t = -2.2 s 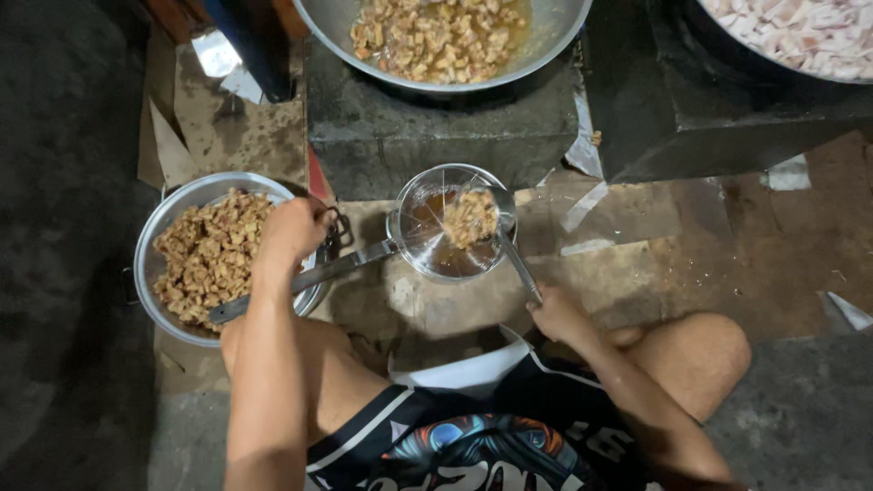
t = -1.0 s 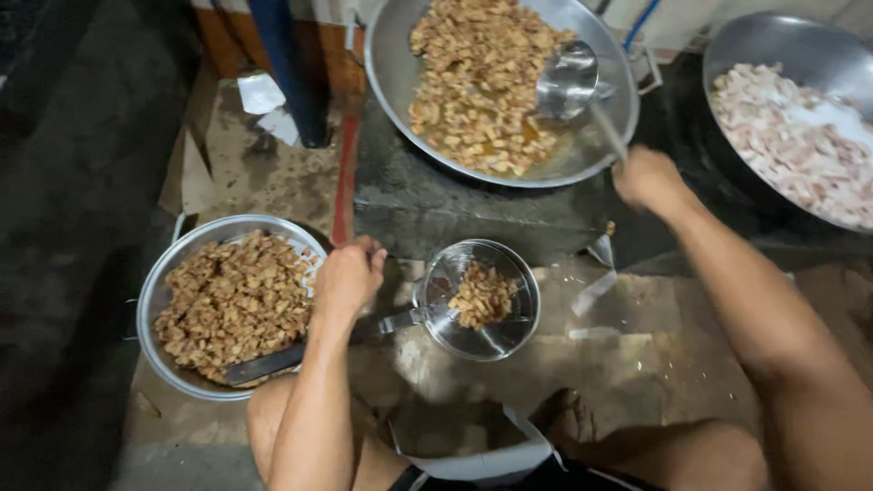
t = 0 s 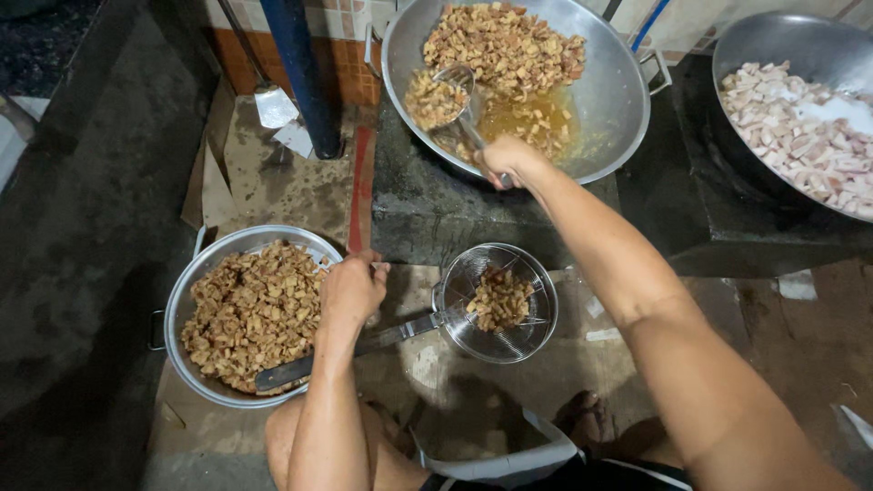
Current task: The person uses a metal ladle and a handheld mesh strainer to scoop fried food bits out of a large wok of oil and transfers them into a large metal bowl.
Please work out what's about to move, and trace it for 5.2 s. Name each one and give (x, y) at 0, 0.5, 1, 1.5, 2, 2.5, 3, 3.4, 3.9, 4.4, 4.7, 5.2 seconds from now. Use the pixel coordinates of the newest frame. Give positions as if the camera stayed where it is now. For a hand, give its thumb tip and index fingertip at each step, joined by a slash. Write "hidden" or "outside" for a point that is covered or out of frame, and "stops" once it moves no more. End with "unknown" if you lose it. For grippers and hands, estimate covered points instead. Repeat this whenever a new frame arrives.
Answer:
long-handled metal ladle: (449, 105) (453, 98) (530, 163) (536, 288) (534, 293) (530, 294) (580, 115) (574, 93) (485, 128) (480, 128) (521, 153) (532, 272)
left hand: (385, 266)/(377, 258) (377, 256)/(371, 257) (410, 250)/(401, 252) (434, 254)/(425, 254) (413, 265)/(402, 267) (405, 265)/(394, 268) (405, 256)/(396, 258) (404, 249)/(398, 250) (400, 255)/(392, 256) (397, 254)/(388, 255) (397, 255)/(388, 254) (403, 265)/(393, 265)
right hand: (476, 156)/(488, 173) (495, 152)/(500, 160) (627, 282)/(608, 273) (595, 405)/(589, 391) (580, 416)/(583, 384) (590, 412)/(581, 403) (655, 252)/(651, 264) (603, 167)/(610, 163) (513, 185)/(524, 198) (538, 188)/(530, 198) (621, 253)/(597, 252) (617, 394)/(606, 377)

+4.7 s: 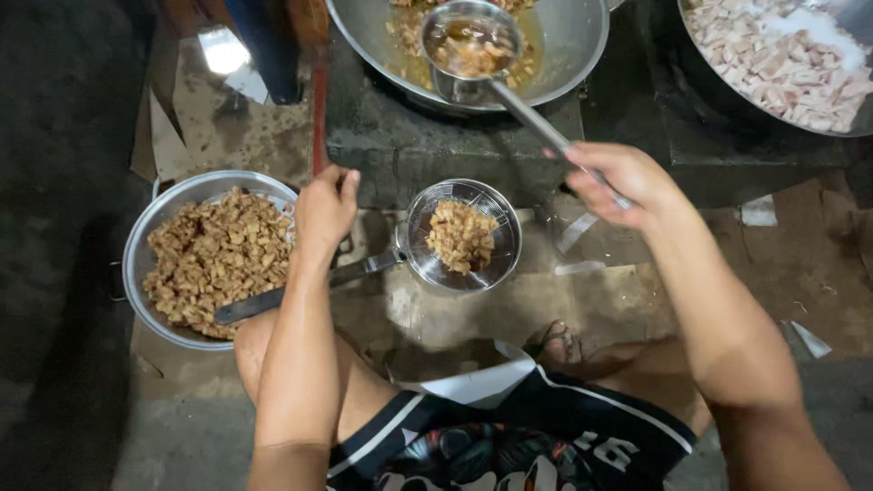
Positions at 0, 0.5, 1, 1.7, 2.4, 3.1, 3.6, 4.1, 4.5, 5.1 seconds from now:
long-handled metal ladle: (472, 53) (495, 189) (505, 210) (522, 186) (550, 5) (410, 15) (397, 16) (451, 38) (508, 112) (498, 217)
left hand: (356, 173)/(348, 175) (363, 185)/(355, 187) (365, 193)/(354, 195) (361, 192)/(351, 194) (358, 179)/(349, 183) (347, 177)/(340, 180) (343, 178)/(336, 181) (356, 178)/(347, 181) (368, 185)/(359, 186) (368, 196)/(356, 197)
right hand: (574, 153)/(552, 156) (576, 299)/(567, 286) (536, 311)/(542, 276) (604, 307)/(576, 298) (551, 72)/(561, 73) (449, 89)/(455, 98) (445, 70)/(451, 76) (534, 124)/(521, 125) (622, 253)/(599, 238) (551, 320)/(546, 302)

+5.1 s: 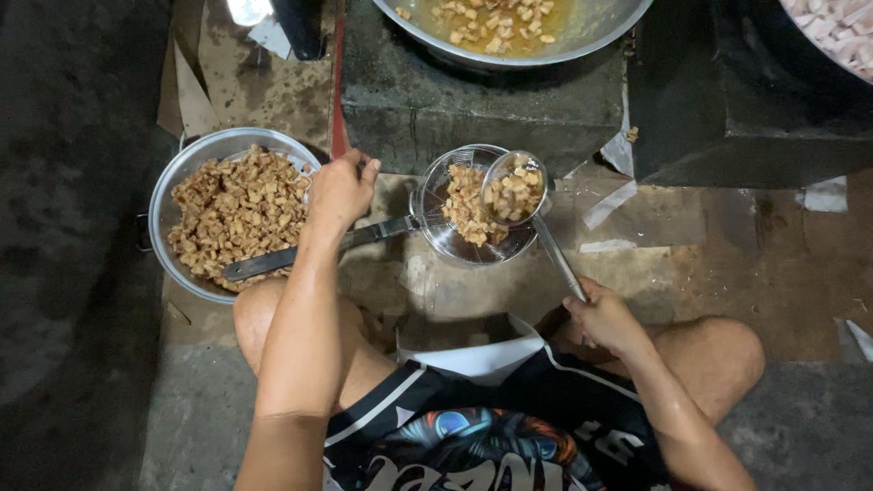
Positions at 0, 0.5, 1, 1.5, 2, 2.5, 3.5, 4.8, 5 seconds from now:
long-handled metal ladle: (517, 190) (509, 180) (529, 178) outside outside outside (524, 39) (514, 175) (501, 173)
left hand: (377, 163)/(365, 163) (378, 169)/(368, 171) (377, 162)/(368, 162) (375, 150)/(365, 152) (357, 147)/(349, 151) (354, 150)/(346, 155) (362, 154)/(353, 155) (321, 255)/(322, 244) (324, 248)/(324, 241)
right hand: (565, 302)/(562, 282) (566, 310)/(573, 274) (597, 307)/(576, 298) (616, 66)/(613, 77) (623, 66)/(626, 66) (524, 66)/(537, 73) (649, 203)/(618, 187) (566, 302)/(572, 267) (553, 304)/(557, 268)

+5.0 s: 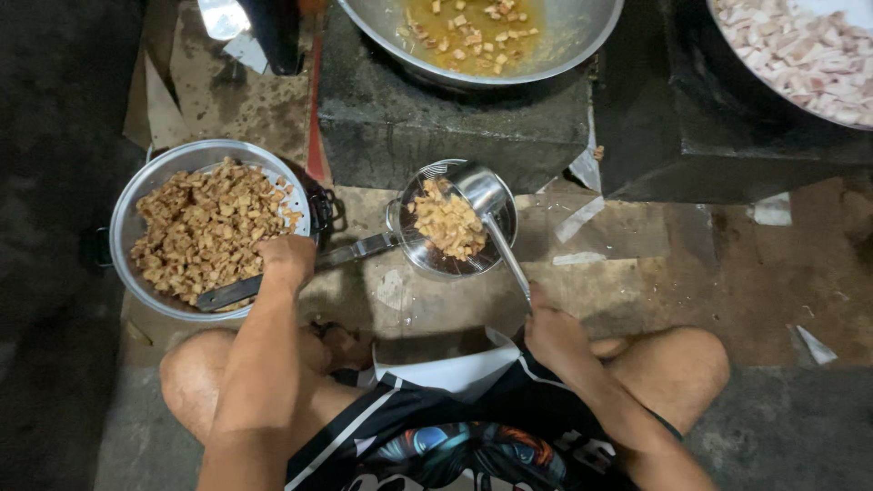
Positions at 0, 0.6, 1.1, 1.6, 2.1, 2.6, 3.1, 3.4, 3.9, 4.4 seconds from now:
long-handled metal ladle: (479, 191) (492, 190) (552, 38) outside outside outside (459, 20) (500, 80) (489, 196) (491, 179)
left hand: (300, 264)/(300, 256) (331, 210)/(331, 211) (349, 196)/(333, 194) (343, 195)/(328, 189) (339, 194)/(325, 186) (334, 199)/(321, 191) (344, 202)/(335, 195) (340, 213)/(334, 198) (341, 220)/(331, 211) (349, 221)/(337, 214)
right hand: (530, 319)/(533, 283) (551, 320)/(557, 286) (636, 190)/(612, 189) (569, 51)/(573, 51) (477, 69)/(482, 79) (458, 48)/(464, 56) (553, 135)/(539, 132) (613, 235)/(588, 215) (543, 307)/(546, 277) (546, 313)/(553, 273)

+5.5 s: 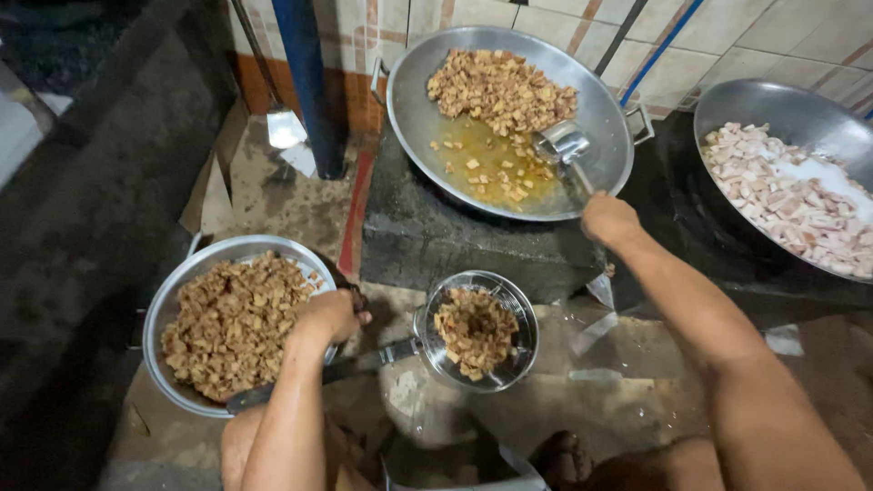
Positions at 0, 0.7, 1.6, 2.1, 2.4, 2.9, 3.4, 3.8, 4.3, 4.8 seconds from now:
long-handled metal ladle: (562, 143) (471, 163) (531, 247) (526, 321) (528, 305) (515, 322) (503, 325) (495, 319) (575, 267) (594, 137)
left hand: (368, 319)/(360, 308) (369, 327)/(361, 316) (374, 340)/(366, 329) (372, 346)/(365, 334) (371, 346)/(364, 333) (371, 345)/(362, 334) (381, 344)/(369, 334) (381, 345)/(368, 337) (382, 341)/(369, 331) (381, 326)/(365, 317)
right hand: (594, 215)/(604, 205) (518, 209)/(531, 223) (645, 406)/(627, 374) (575, 437)/(575, 399) (575, 437)/(583, 395) (571, 467)/(578, 421) (557, 467)/(560, 419) (572, 473)/(575, 425) (675, 445)/(637, 430) (600, 191)/(611, 196)

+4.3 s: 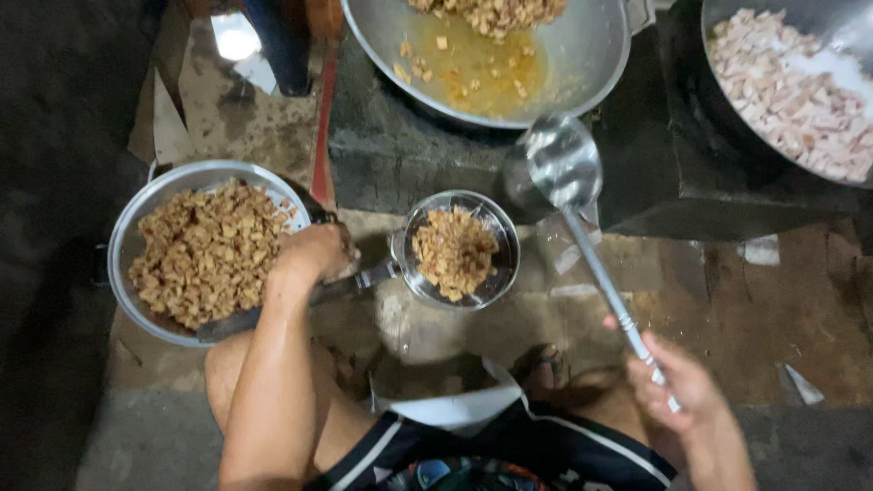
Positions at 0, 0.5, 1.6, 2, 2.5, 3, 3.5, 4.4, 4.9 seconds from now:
long-handled metal ladle: (558, 166) (586, 14) (423, 27) (450, 23) (520, 138) (502, 238) (497, 217) (546, 112) (527, 55)
left hand: (355, 256)/(342, 248) (354, 241)/(336, 232) (350, 242)/(336, 228) (352, 246)/(343, 235) (363, 253)/(355, 241) (363, 265)/(351, 258) (362, 268)/(346, 257) (367, 251)/(351, 250) (348, 280)/(330, 272)
right hand: (647, 338)/(611, 327) (589, 83)/(601, 88) (476, 92)/(476, 100) (522, 118)/(521, 122) (633, 294)/(622, 284) (553, 347)/(555, 317) (555, 360)/(562, 318) (631, 268)/(626, 274) (575, 93)/(561, 113)

